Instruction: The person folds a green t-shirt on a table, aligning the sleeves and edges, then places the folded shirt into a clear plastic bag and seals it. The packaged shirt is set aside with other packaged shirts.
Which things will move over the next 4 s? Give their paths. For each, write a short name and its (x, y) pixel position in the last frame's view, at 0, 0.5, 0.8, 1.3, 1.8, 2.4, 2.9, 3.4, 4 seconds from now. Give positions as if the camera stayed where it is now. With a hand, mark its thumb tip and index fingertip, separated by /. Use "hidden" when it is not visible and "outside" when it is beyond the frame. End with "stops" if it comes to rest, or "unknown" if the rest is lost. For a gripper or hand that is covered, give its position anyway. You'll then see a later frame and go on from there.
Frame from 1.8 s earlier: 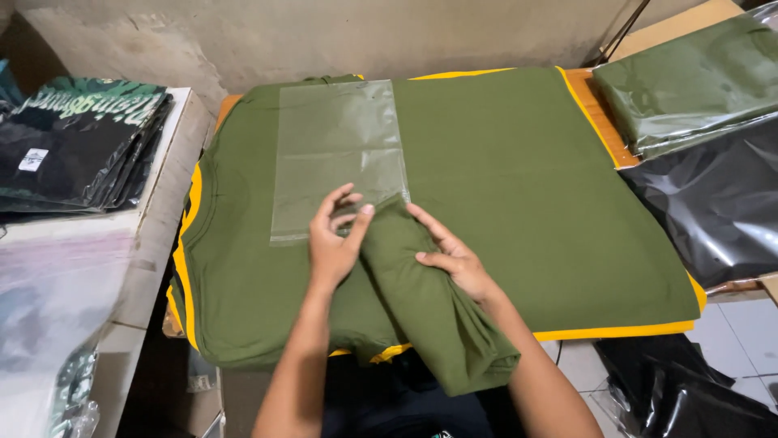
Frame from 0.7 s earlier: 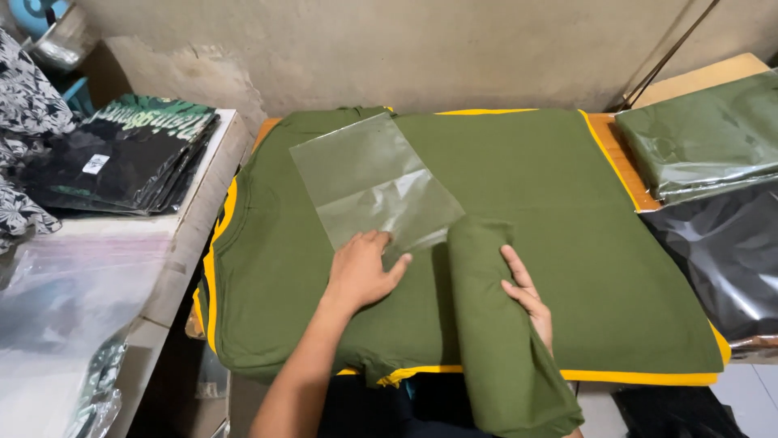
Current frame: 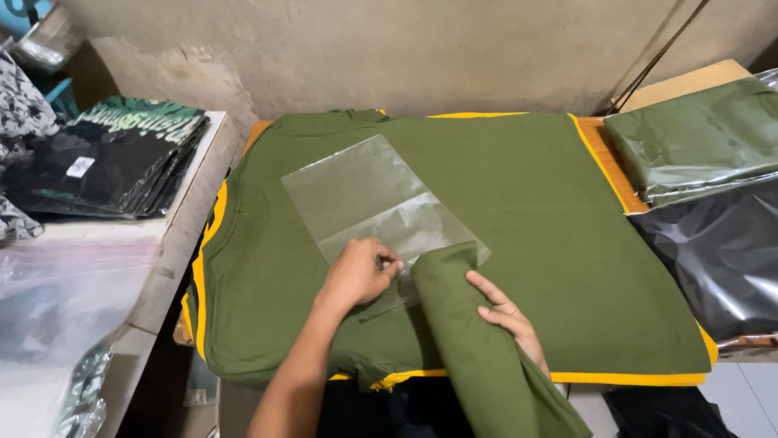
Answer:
folded green t-shirt: (486, 347) (465, 359) (444, 342) (427, 306) (429, 298) (433, 248) (450, 228) (436, 230) (452, 234)
clear plastic bag: (379, 219) (392, 220) (417, 204) (403, 187) (405, 196) (441, 218) (458, 234) (454, 230) (450, 229)
left hand: (396, 264)/(398, 265) (415, 258)/(420, 255) (407, 239)/(378, 227) (413, 266)/(351, 229) (417, 243)/(363, 230) (455, 285)/(414, 244) (395, 241)/(396, 238) (419, 217)/(408, 206) (375, 189)/(383, 197)
right hand: (480, 311)/(468, 274) (453, 313)/(439, 277) (440, 289)/(432, 250) (431, 258)/(427, 222) (432, 252)/(427, 217) (438, 215)/(435, 178) (459, 187)/(462, 152) (442, 194)/(440, 153) (435, 201)/(419, 176)

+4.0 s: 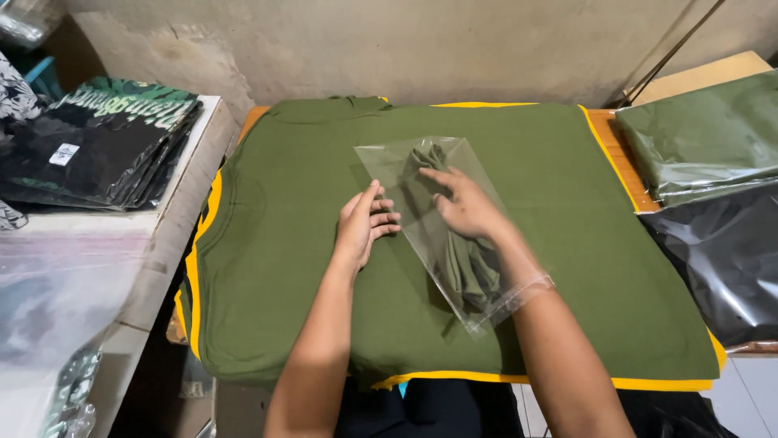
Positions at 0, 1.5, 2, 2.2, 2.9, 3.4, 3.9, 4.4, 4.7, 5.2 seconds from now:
folded green t-shirt: (456, 231) (448, 240) (453, 214) (456, 211) (459, 211) (457, 214) (459, 220) (457, 216) (442, 210) (437, 203)
clear plastic bag: (452, 225) (448, 234) (458, 210) (462, 212) (461, 213) (462, 216) (459, 218) (456, 218) (442, 209) (436, 204)
left hand: (375, 183)/(384, 190) (366, 243)/(368, 249) (340, 184)/(330, 184) (337, 193)/(335, 185) (338, 204)/(335, 189) (335, 223)/(335, 202) (338, 221)/(336, 201) (336, 216)/(332, 199) (323, 195)/(315, 182) (328, 160)/(320, 145)
right hand: (438, 197)/(422, 170) (398, 210)/(431, 174) (413, 221)/(418, 165) (411, 236)/(421, 169) (414, 241)/(427, 168) (431, 257)/(442, 182) (459, 275)/(471, 187) (457, 275)/(470, 184) (477, 286)/(477, 190) (448, 281)/(469, 189)

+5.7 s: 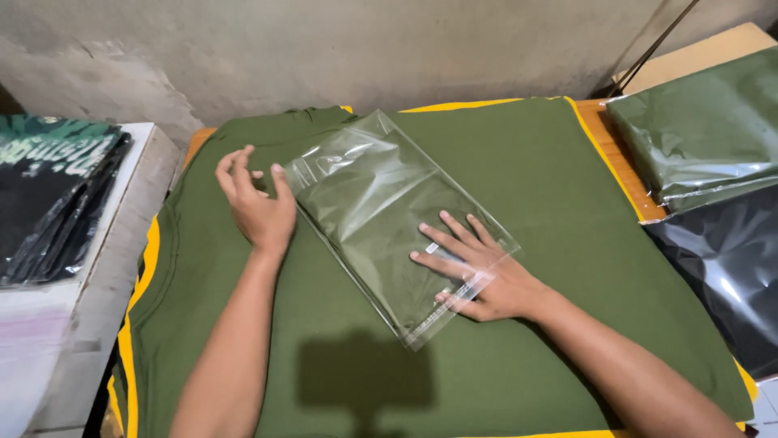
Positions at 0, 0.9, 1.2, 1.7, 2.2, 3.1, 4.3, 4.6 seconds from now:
folded green t-shirt: (399, 231) (396, 239) (397, 243) (396, 239) (392, 231) (382, 217) (384, 220) (387, 223)
left hand: (276, 170)/(256, 151) (520, 385)/(480, 316) (520, 383)/(476, 320) (520, 380)/(474, 310) (519, 381)/(474, 314) (519, 382)/(472, 314) (401, 343)/(395, 345) (376, 280)/(340, 269)
right hand: (437, 298)/(413, 257) (452, 278)/(422, 250) (434, 297)/(408, 264) (437, 286)/(408, 261) (412, 290)/(390, 254) (365, 298)/(385, 201) (456, 361)/(463, 310) (498, 212)/(499, 216)

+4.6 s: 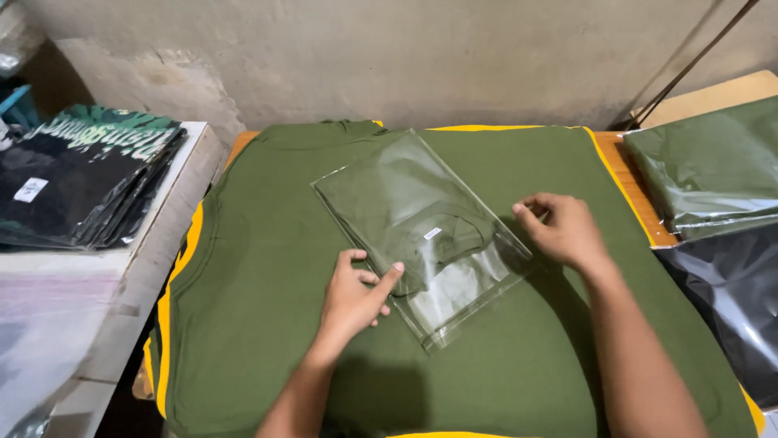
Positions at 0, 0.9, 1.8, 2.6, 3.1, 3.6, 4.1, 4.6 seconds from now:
folded green t-shirt: (410, 217) (406, 228) (413, 237) (410, 237) (347, 236) (393, 241) (442, 266) (487, 288)
clear plastic bag: (421, 234) (416, 250) (418, 261) (414, 258) (362, 243) (405, 242) (454, 264) (498, 286)
left hand: (396, 266)/(362, 257) (365, 242)/(345, 215) (402, 247)/(394, 203) (408, 252)/(385, 211) (360, 239)/(324, 225) (330, 242)/(322, 227) (402, 306)/(380, 272) (488, 382)/(449, 317)
right hand: (514, 216)/(515, 221) (474, 229)/(474, 226) (410, 203)/(421, 159) (407, 207)/(414, 169) (439, 240)/(458, 249) (500, 246)/(516, 239) (571, 254)/(595, 242) (595, 284)/(604, 301)

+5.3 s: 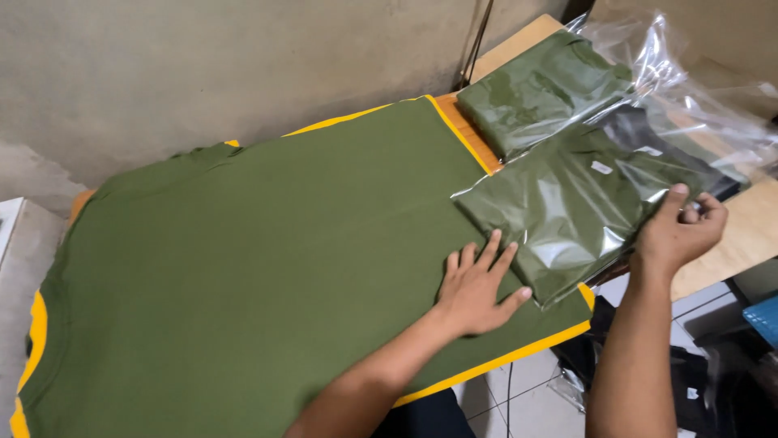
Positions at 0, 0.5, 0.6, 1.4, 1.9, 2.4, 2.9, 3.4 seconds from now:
folded green t-shirt: (577, 207) (634, 177) (637, 175) (653, 164) (558, 200) stops
clear plastic bag: (590, 198) (647, 169) (649, 167) (665, 158) (558, 200) stops
left hand: (529, 291)/(513, 243) (586, 261)/(568, 210) (582, 252)/(570, 204) (563, 229)/(571, 188) (548, 231)/(554, 181) (398, 298)/(382, 263) outside outside
right hand: (686, 187)/(694, 197) (655, 204)/(702, 206) (659, 204)/(704, 208) (611, 226)/(689, 221) (574, 230)/(613, 209) (484, 268)/(491, 241) (557, 285)/(555, 277) (587, 284)/(597, 280)

